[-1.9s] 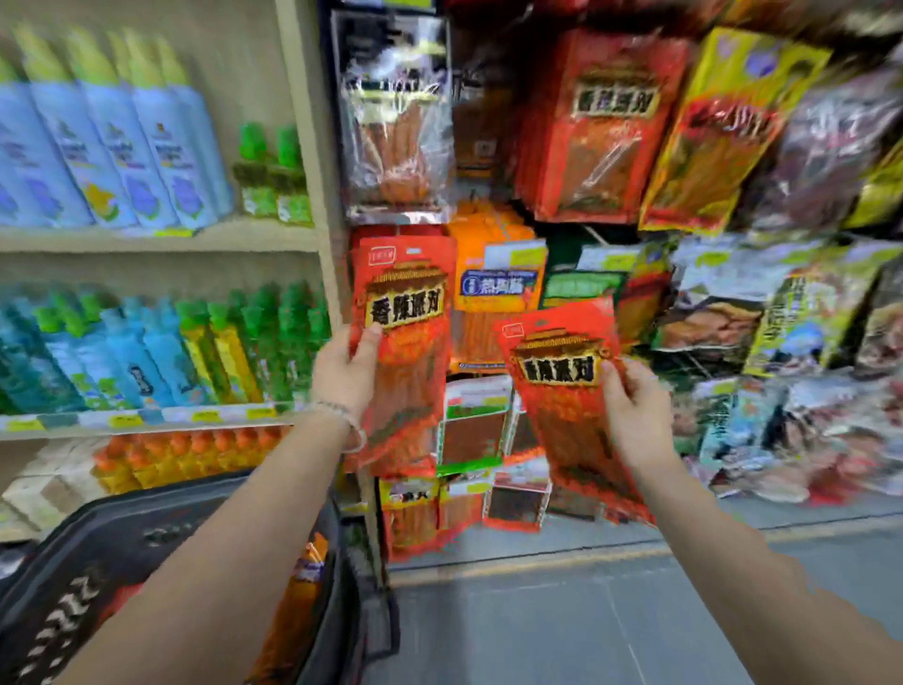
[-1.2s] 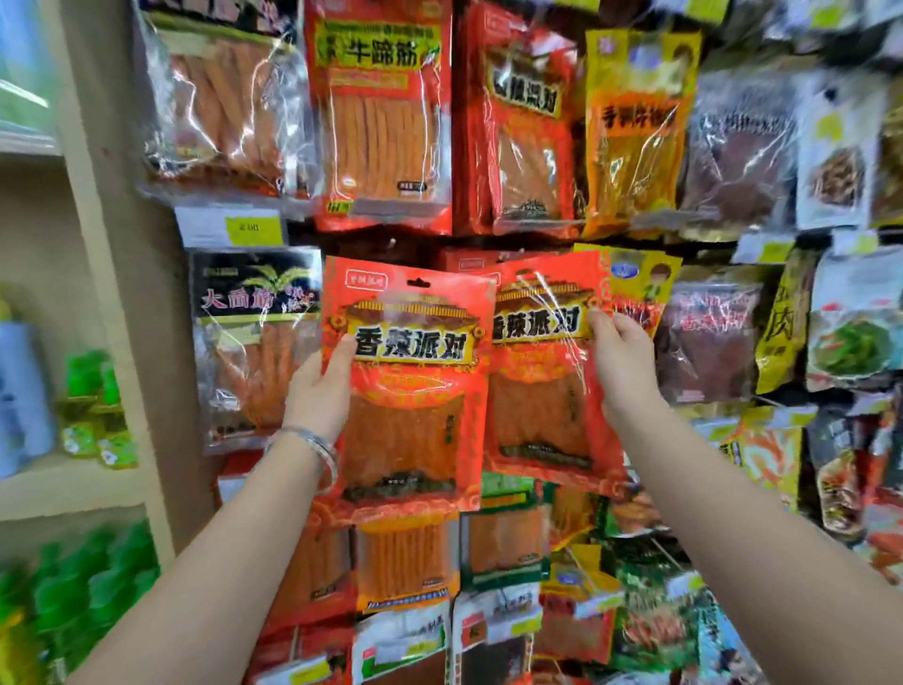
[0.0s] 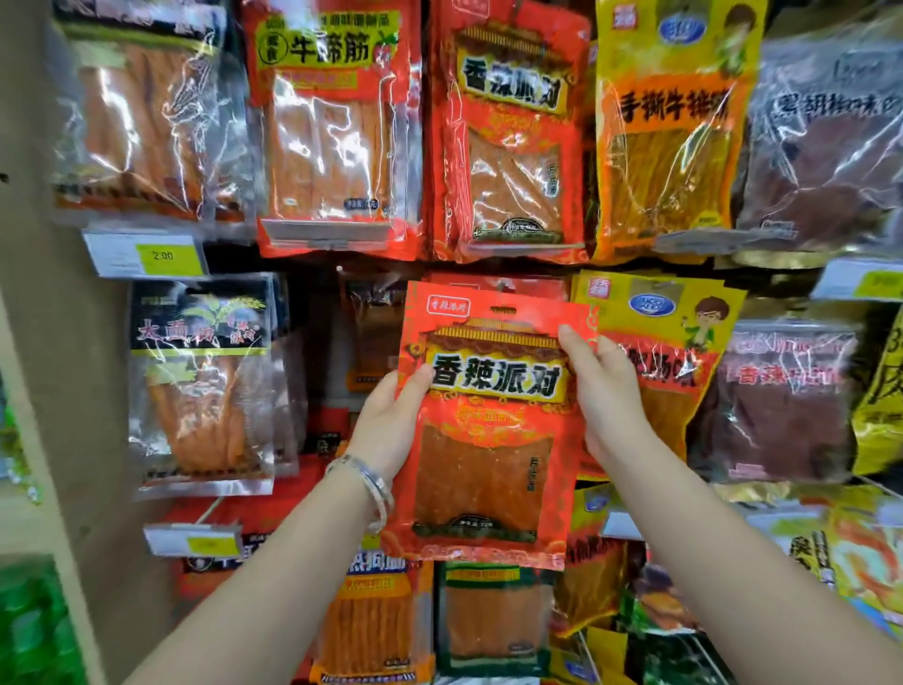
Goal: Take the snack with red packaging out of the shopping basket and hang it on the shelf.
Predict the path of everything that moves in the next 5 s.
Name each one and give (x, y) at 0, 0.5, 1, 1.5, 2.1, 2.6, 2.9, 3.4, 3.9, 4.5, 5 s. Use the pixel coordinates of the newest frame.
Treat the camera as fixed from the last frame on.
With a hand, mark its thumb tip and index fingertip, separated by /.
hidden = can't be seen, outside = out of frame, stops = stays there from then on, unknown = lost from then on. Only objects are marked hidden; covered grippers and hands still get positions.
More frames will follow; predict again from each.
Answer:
red snack packet: (488, 424) (526, 382) (503, 382) (489, 374) (479, 357) (462, 419) stops
left hand: (433, 367)/(444, 370) (476, 302)/(462, 237) (469, 348)/(471, 289) (448, 454)/(452, 391) (458, 436)/(458, 385) outside unknown
right hand: (559, 323)/(556, 352) (567, 278)/(560, 306) (560, 313)/(589, 306) (507, 443)/(515, 369) (519, 410)/(509, 353) outside outside outside outside outside outside

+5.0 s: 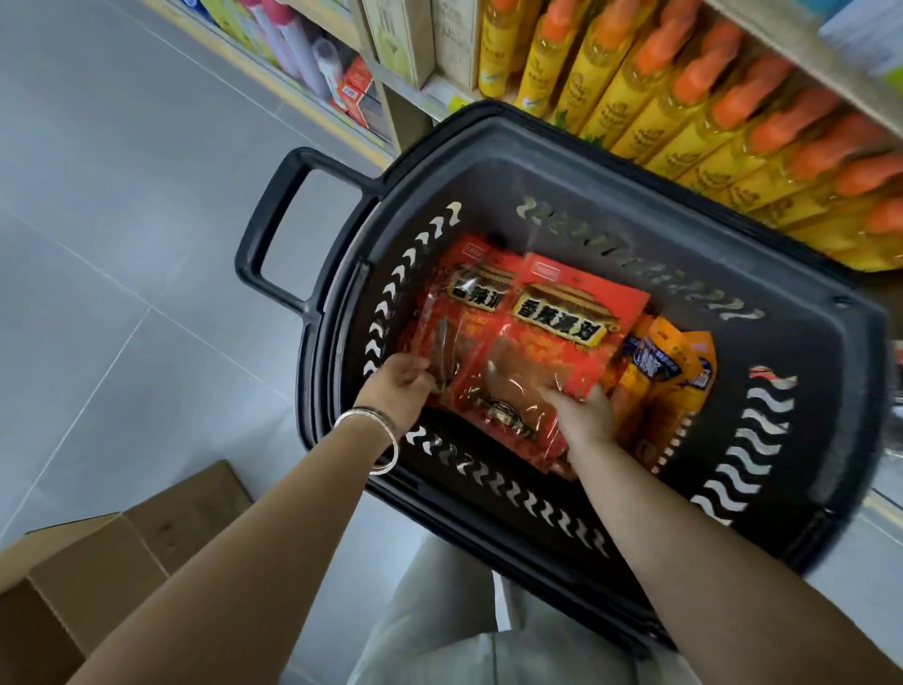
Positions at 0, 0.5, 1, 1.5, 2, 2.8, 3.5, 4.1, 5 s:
red snack packet: (547, 360) (454, 333) (417, 340) (445, 325) outside hidden hidden hidden hidden
red snack packet: (459, 314) (489, 327) (514, 337) (599, 389) outside hidden hidden hidden hidden
left hand: (428, 372)/(430, 359) (419, 335)/(406, 323) (402, 344)/(378, 333) (440, 356)/(442, 338) outside unknown
right hand: (541, 384)/(562, 378) (509, 343)/(511, 342) (507, 360)/(577, 343) (634, 390)/(629, 403) outside unknown

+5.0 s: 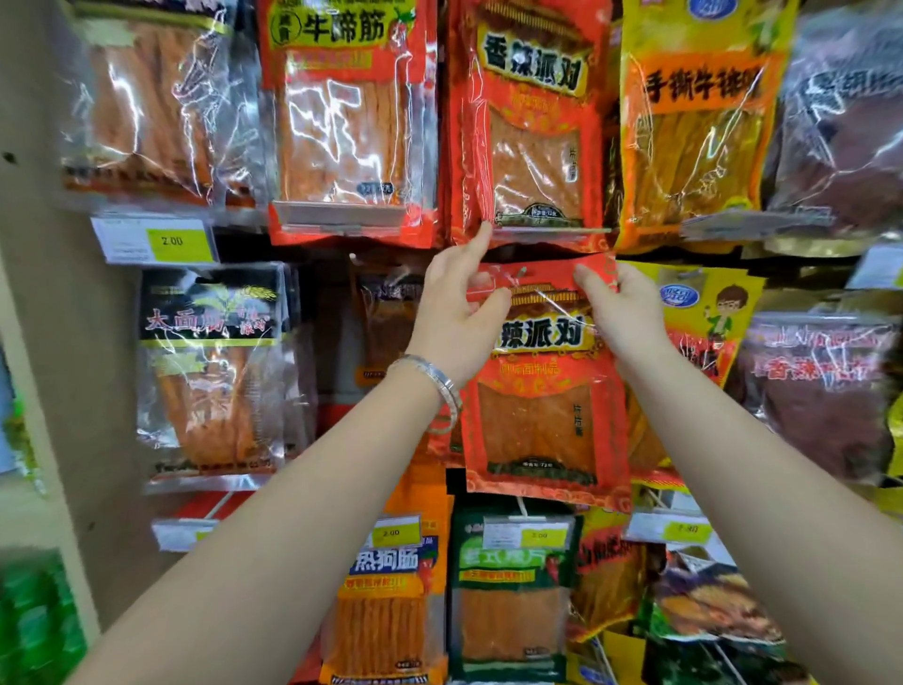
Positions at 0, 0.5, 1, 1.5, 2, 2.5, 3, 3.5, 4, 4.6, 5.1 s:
red snack packet: (543, 381) (504, 369) (487, 358) (458, 410) stops
left hand: (500, 285)/(484, 219) (465, 422)/(476, 385) (469, 451)/(479, 414) (403, 573)/(420, 556) unknown
right hand: (577, 263)/(573, 287) (548, 385)/(557, 332) (530, 429)/(521, 366) (510, 567)/(508, 543) outside outside outside outside outside outside outside

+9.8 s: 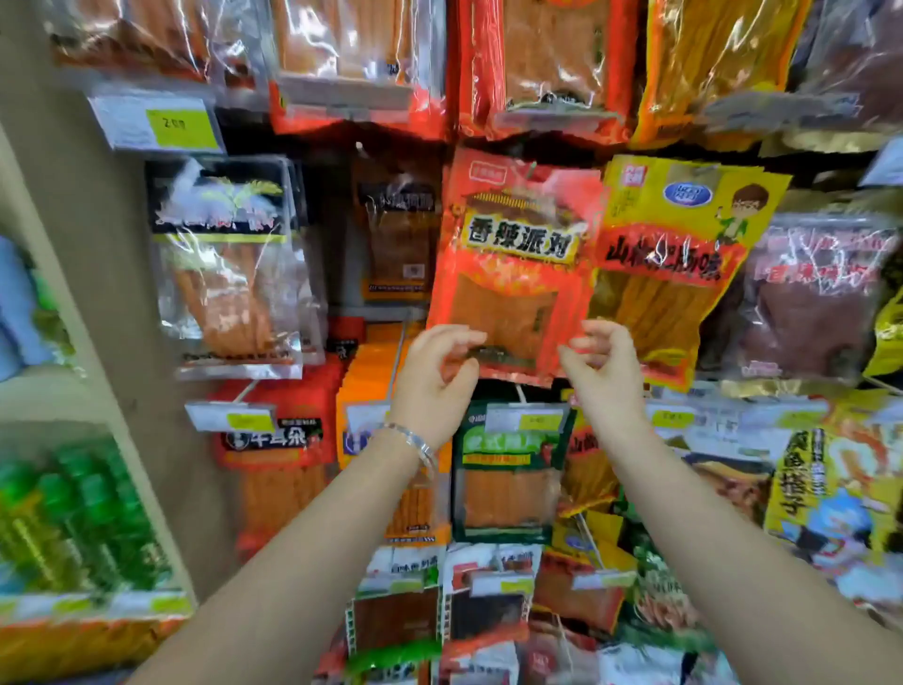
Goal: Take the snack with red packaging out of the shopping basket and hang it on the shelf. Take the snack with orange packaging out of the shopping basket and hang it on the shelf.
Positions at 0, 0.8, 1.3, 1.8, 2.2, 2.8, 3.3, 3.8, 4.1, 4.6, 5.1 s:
orange snack packet: hidden outside outside outside outside outside outside outside outside (207, 449) (254, 317)
orange snack packet: hidden outside outside outside outside outside outside outside outside (427, 464) (384, 268)
left hand: (468, 362)/(490, 340) outside outside outside outside outside outside outside outside (112, 365)/(115, 379) (171, 225)/(179, 236)
right hand: (560, 346)/(577, 324) outside outside outside outside outside outside outside (224, 677)/(217, 684) (473, 373)/(454, 382) (421, 169)/(410, 185)

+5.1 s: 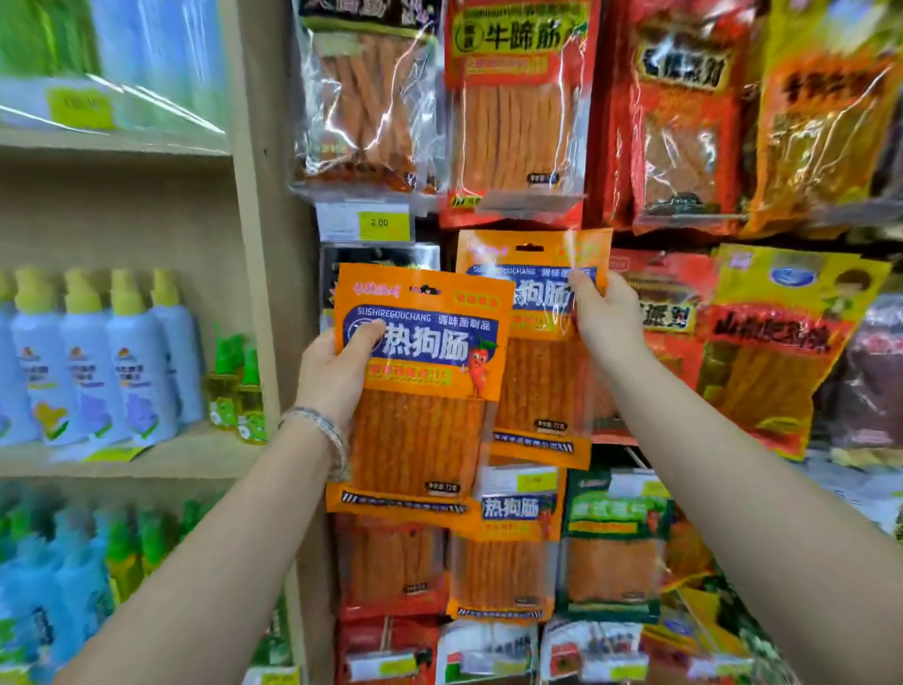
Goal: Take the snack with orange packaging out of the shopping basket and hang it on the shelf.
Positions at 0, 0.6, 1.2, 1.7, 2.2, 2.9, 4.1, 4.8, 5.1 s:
orange snack packet: (419, 393) (425, 383) (466, 368) (520, 341) (520, 335) (507, 329) (482, 329) hidden hidden
orange snack packet: (533, 349) (528, 340) (549, 333) hidden hidden hidden hidden hidden hidden
left hand: (376, 315)/(376, 324) (387, 310)/(383, 319) (427, 304)/(428, 311) (480, 261)/(472, 201) (482, 257)/(475, 194) (482, 362)/(478, 303) (443, 483)/(457, 455) unknown
right hand: (576, 267)/(565, 280) (555, 261)/(548, 280) (541, 285)/(545, 281) (575, 243)/(567, 262) (561, 237)/(554, 260) (542, 328)/(564, 282) (526, 452)/(523, 438) outside outside

